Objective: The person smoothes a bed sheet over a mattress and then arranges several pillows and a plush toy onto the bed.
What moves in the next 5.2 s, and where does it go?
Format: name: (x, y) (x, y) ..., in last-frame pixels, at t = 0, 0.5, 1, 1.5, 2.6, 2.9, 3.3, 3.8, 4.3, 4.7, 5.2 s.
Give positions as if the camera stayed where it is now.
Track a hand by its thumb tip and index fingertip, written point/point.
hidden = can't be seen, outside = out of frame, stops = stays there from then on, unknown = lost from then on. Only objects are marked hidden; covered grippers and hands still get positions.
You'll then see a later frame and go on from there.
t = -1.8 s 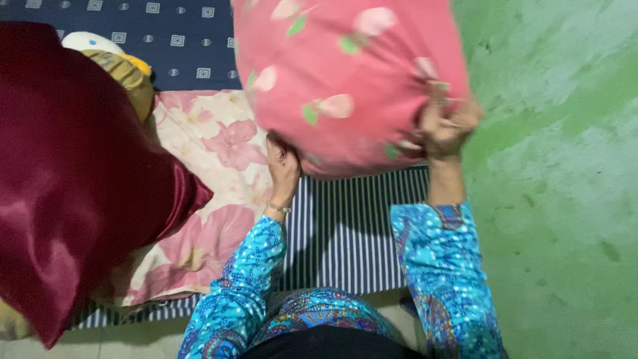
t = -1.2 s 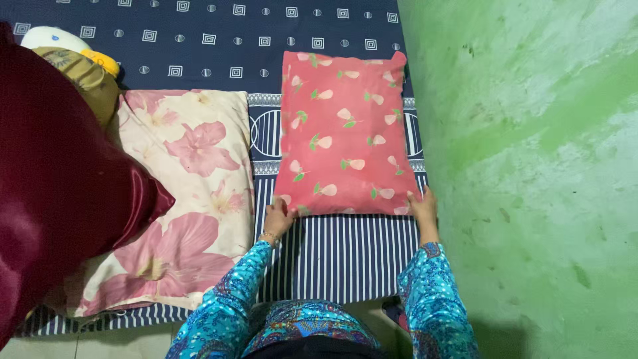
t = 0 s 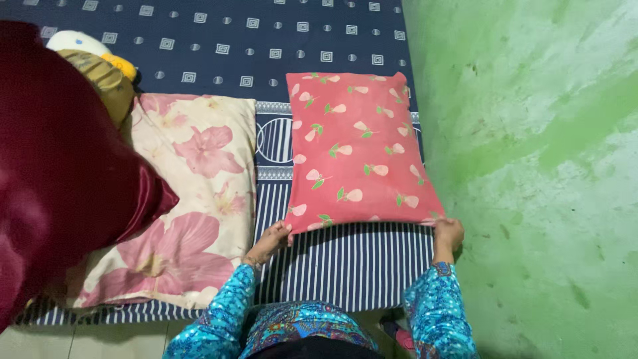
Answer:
pink fruit-print pillow: (356, 150) (290, 120) stops
maroon satin pillow: (60, 170) (60, 170) (49, 145) (53, 134) (307, 117) (376, 100) (357, 149) (357, 139) (355, 145) (356, 142) (338, 149)
left hand: (288, 230)/(288, 234) (204, 242)/(190, 231) outside outside (209, 228)/(204, 216) (285, 151)/(292, 149) (303, 210)/(306, 214) (312, 192)/(301, 193) (305, 191)/(300, 187) (300, 200)/(290, 195) (262, 226)/(261, 232)
right hand: (440, 220)/(445, 223) (338, 189)/(343, 182) (143, 214)/(145, 197) (53, 219)/(56, 186) (346, 161)/(338, 157) (439, 125)/(450, 122) (416, 177)/(423, 178) (423, 134)/(427, 134) (419, 183)/(422, 188) (414, 186)/(426, 182) (349, 186)/(361, 168)

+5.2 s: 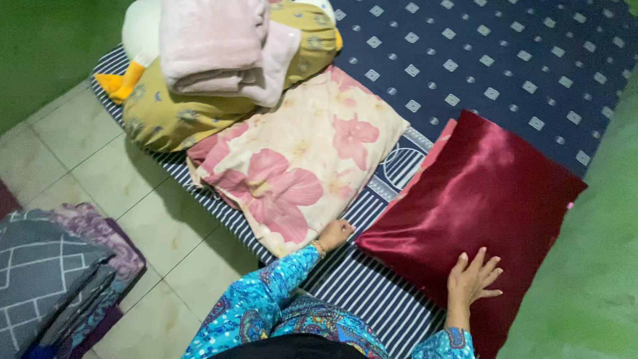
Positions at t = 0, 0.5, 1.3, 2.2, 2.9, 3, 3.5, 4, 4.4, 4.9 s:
cream pillow with pink flowers: (304, 160) (304, 160) (326, 155) (314, 178) (170, 189) (120, 192) outside outside outside outside
left hand: (355, 226)/(349, 230) (253, 166)/(242, 158) (238, 157)/(234, 167) (260, 238)/(265, 209) (80, 204)/(92, 182) (3, 197)/(22, 173) outside outside outside outside
right hand: (460, 255)/(482, 248) (332, 226)/(345, 217) (390, 207)/(389, 213) (348, 219)/(355, 221) (167, 212)/(186, 185) (119, 207)/(132, 170) outside outside outside outside

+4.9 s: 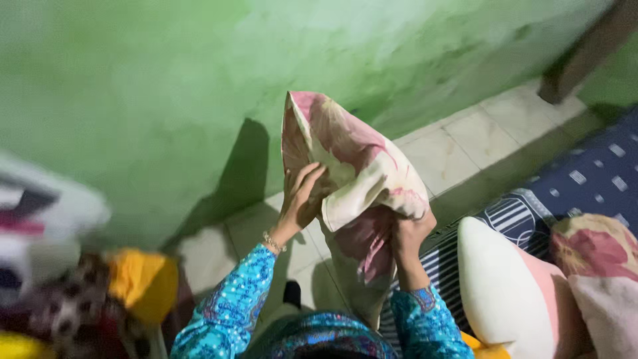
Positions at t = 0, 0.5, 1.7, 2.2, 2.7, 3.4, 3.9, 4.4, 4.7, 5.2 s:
cream pillow with pink flowers: (351, 184) (455, 129) (589, 65) outside outside outside outside outside outside outside
left hand: (329, 192)/(324, 166) (439, 108)/(443, 95) outside outside outside outside outside outside outside outside
right hand: (400, 203)/(405, 193) (517, 142)/(528, 138) outside outside outside outside outside outside outside outside

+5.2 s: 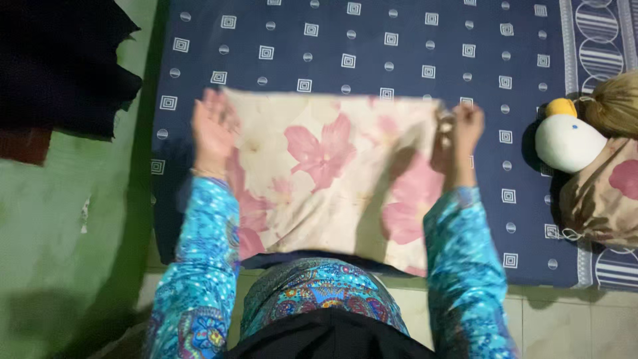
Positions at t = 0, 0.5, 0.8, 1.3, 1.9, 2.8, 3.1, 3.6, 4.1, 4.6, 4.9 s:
cream pillow with pink flowers: (334, 177) (334, 178) (337, 175) (340, 172) (338, 183) (335, 183) (334, 182) (330, 192) stops
left hand: (208, 106)/(221, 97) (276, 198)/(267, 180) (265, 201)/(255, 192) (272, 200)/(269, 199) (240, 221)/(225, 220) (289, 218)/(289, 201) (283, 211)/(280, 208) (280, 236)/(277, 234) (223, 233)/(218, 235) (224, 234)/(212, 229) (236, 183)/(225, 181)
right hand: (455, 109)/(459, 103) (380, 211)/(396, 198) (413, 214)/(418, 216) (442, 205)/(448, 210) (417, 230)/(426, 231) (365, 212)/(368, 206) (374, 207)/(375, 205) (364, 241)/(364, 235) (417, 231)/(418, 229) (416, 244)/(430, 243) (413, 192)/(431, 192)

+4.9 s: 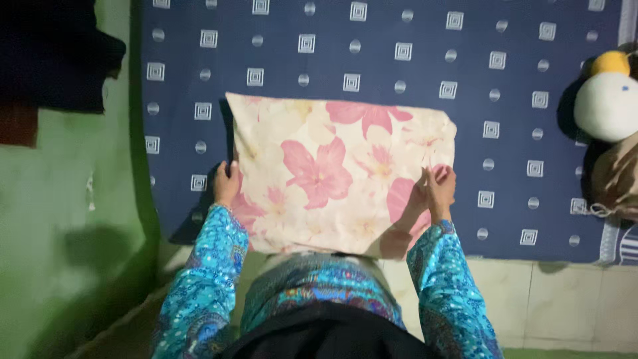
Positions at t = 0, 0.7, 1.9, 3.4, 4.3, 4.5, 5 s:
cream pillow with pink flowers: (339, 175) (346, 86) (337, 126) (340, 128) (338, 115) (362, 126) outside
left hand: (235, 164)/(224, 161) (199, 101)/(195, 86) (221, 196)/(229, 195) (234, 190)/(236, 190) (240, 145)/(245, 142) (207, 98)/(213, 82) outside
right hand: (429, 171)/(449, 170) (498, 108)/(507, 97) (431, 199)/(437, 202) (451, 210)/(460, 216) (449, 165)/(454, 159) (520, 127)/(513, 119) outside

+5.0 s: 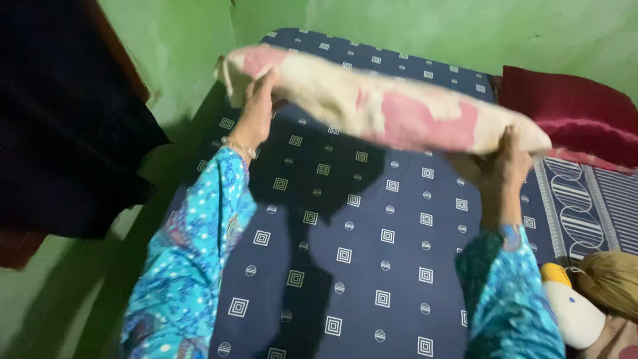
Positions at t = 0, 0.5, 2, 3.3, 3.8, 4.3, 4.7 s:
cream pillow with pink flowers: (379, 105) (369, 75) (369, 75) hidden hidden hidden hidden
left hand: (271, 80)/(275, 71) (292, 269)/(294, 263) outside outside outside outside outside
right hand: (511, 133)/(504, 134) (422, 253)/(416, 260) outside outside outside outside outside

